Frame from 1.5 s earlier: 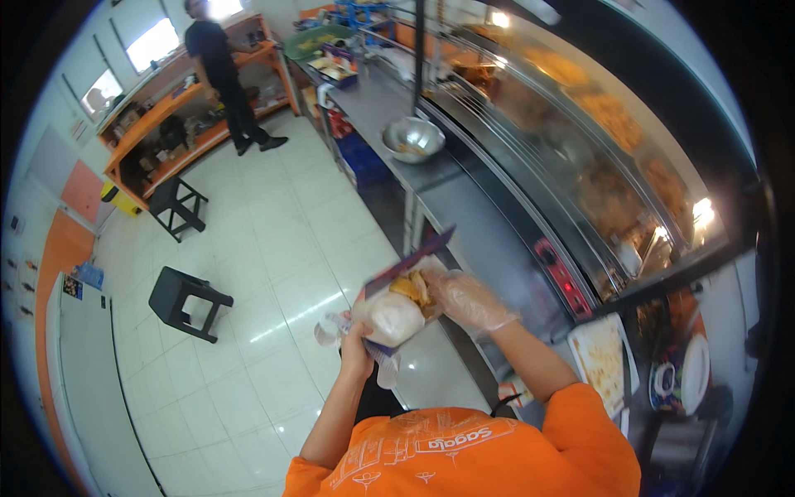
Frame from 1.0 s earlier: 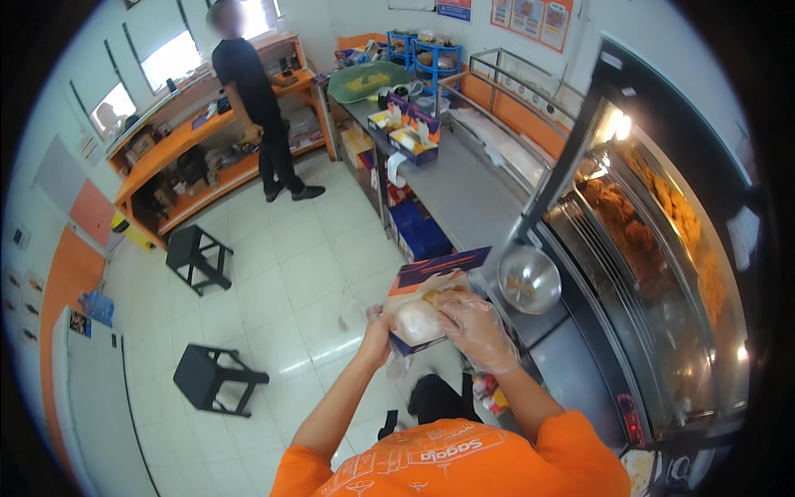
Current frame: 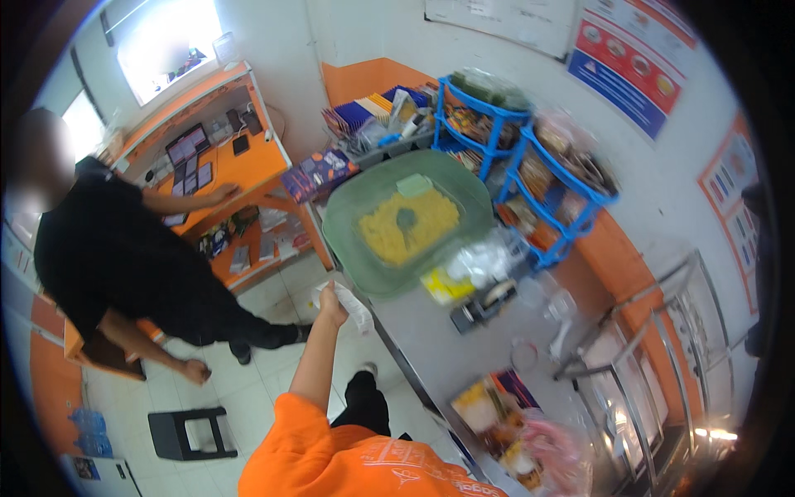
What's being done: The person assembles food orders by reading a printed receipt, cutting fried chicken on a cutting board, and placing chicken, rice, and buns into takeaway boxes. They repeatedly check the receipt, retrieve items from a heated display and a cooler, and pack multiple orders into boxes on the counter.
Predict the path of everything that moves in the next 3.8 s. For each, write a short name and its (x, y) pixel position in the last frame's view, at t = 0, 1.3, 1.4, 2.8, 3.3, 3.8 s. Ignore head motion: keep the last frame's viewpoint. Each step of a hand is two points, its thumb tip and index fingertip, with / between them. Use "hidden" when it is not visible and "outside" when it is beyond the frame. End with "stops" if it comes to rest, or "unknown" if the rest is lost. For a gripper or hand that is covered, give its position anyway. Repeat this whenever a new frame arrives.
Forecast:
printed paper receipt: (347, 304) (307, 219) (302, 229) (544, 484) (383, 411) (468, 70)
green translucent food cover: (407, 221) (407, 221) (407, 221) (407, 221) (407, 221) (474, 135)
small dark serving scoop: (406, 221) (387, 222) (393, 216) outside (515, 377) (395, 210)
left hand: (333, 274)/(345, 273) (309, 199)/(318, 188) (305, 215)/(318, 200) outside/(552, 487) (404, 386)/(411, 374) (456, 74)/(467, 65)
right hand: (531, 444)/(529, 421) (381, 222)/(395, 218) (382, 222)/(393, 228) outside (509, 389)/(505, 381) (488, 227)/(486, 226)

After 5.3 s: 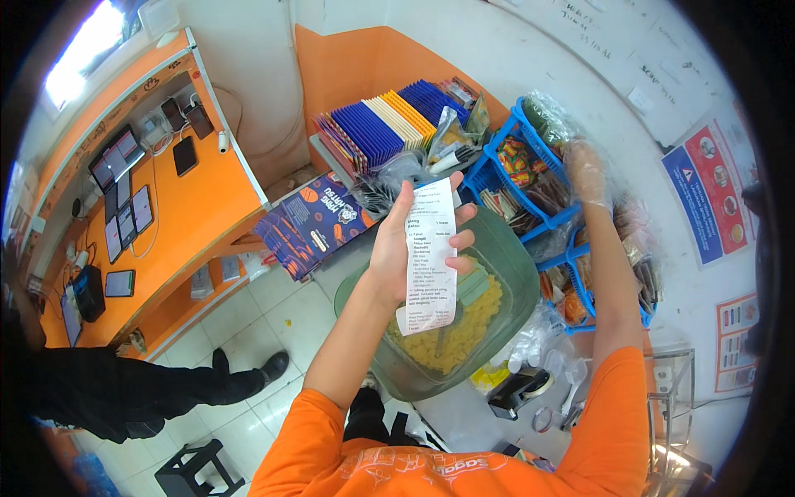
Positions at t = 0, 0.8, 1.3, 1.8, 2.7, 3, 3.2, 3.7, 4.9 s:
printed paper receipt: (429, 256) (433, 257) (438, 256) (519, 305) outside outside outside outside outside
green wrapped condiment packet: hidden hidden (565, 152) (665, 229) outside hidden hidden hidden hidden
left hand: (406, 181)/(460, 176) (410, 182)/(468, 179) (413, 181)/(469, 178) (559, 271)/(568, 250) outside outside/(547, 491) outside outside (580, 449)/(576, 442)
right hand: (569, 149)/(569, 149) (568, 149)/(568, 144) (565, 151)/(568, 156) (675, 239)/(665, 228) outside/(575, 495) outside outside outside outside

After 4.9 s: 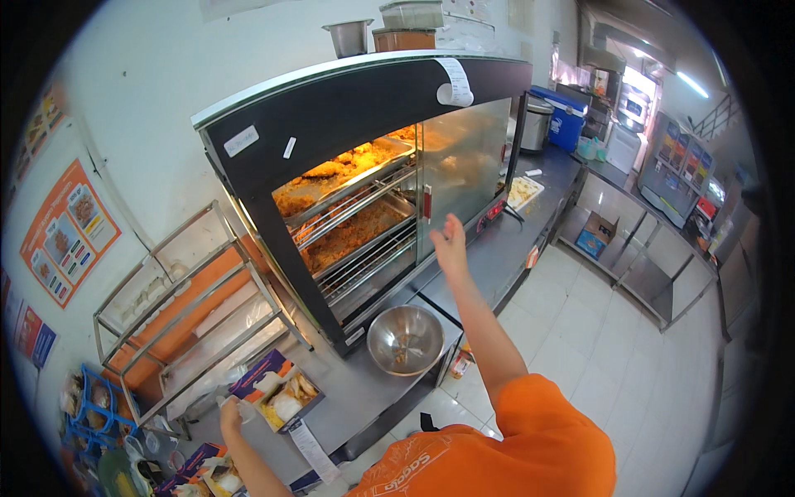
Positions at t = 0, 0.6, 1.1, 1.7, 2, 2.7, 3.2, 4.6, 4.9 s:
purple takeaway box with chicken, rice and egg: (221, 473) (221, 473) (221, 473) (221, 473) (221, 473) (221, 473) (221, 473) (231, 456) (231, 459)
long printed paper receipt: (265, 494) (265, 494) (265, 494) (272, 490) outside outside (172, 487) stops
sliding glass warmer door: (462, 168) (428, 183) (417, 204) (417, 204) hidden hidden hidden hidden hidden
left hand: (234, 397)/(235, 397) (200, 458)/(190, 450) outside outside outside (134, 494)/(129, 483) outside (221, 457)/(201, 457) (217, 480)/(217, 474)
right hand: (428, 234)/(438, 221) (365, 264)/(385, 233) (276, 444)/(270, 438) (282, 486)/(290, 479) outside outside outside (230, 431)/(230, 407) (246, 419)/(240, 414)

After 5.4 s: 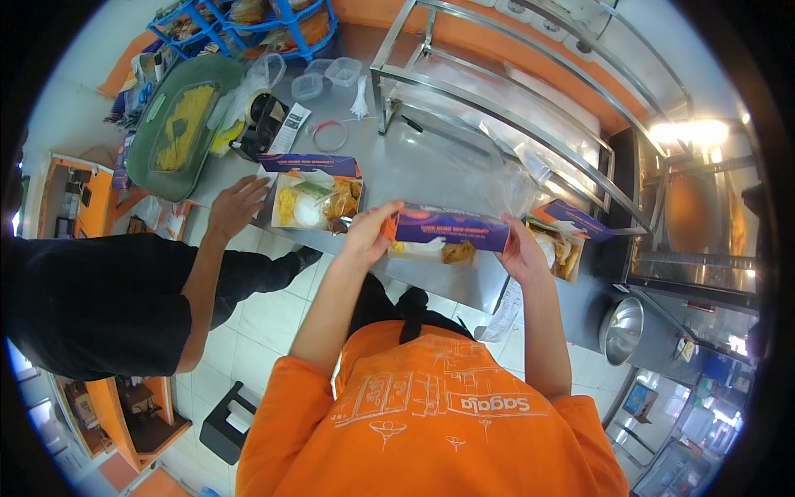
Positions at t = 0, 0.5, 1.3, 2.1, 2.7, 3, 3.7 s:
purple takeaway box with chicken, rice and egg: (445, 234) (434, 249) (433, 241) (421, 238) (416, 229) stops
purple takeaway box with sauced chicken and rice: (316, 196) (316, 196) (316, 196) (316, 196) (334, 205) (325, 198) (320, 220)
left hand: (393, 203)/(391, 207) (400, 261)/(392, 242) (403, 247)/(383, 221) (284, 191)/(253, 180) (311, 195)/(288, 162) (290, 191)/(288, 168) (286, 212)/(289, 207)
right hand: (510, 219)/(501, 223) (481, 261)/(482, 235) (466, 267)/(478, 224) (392, 221)/(399, 189) (358, 217)/(374, 213) (355, 196)/(404, 180) (389, 227)/(386, 217)

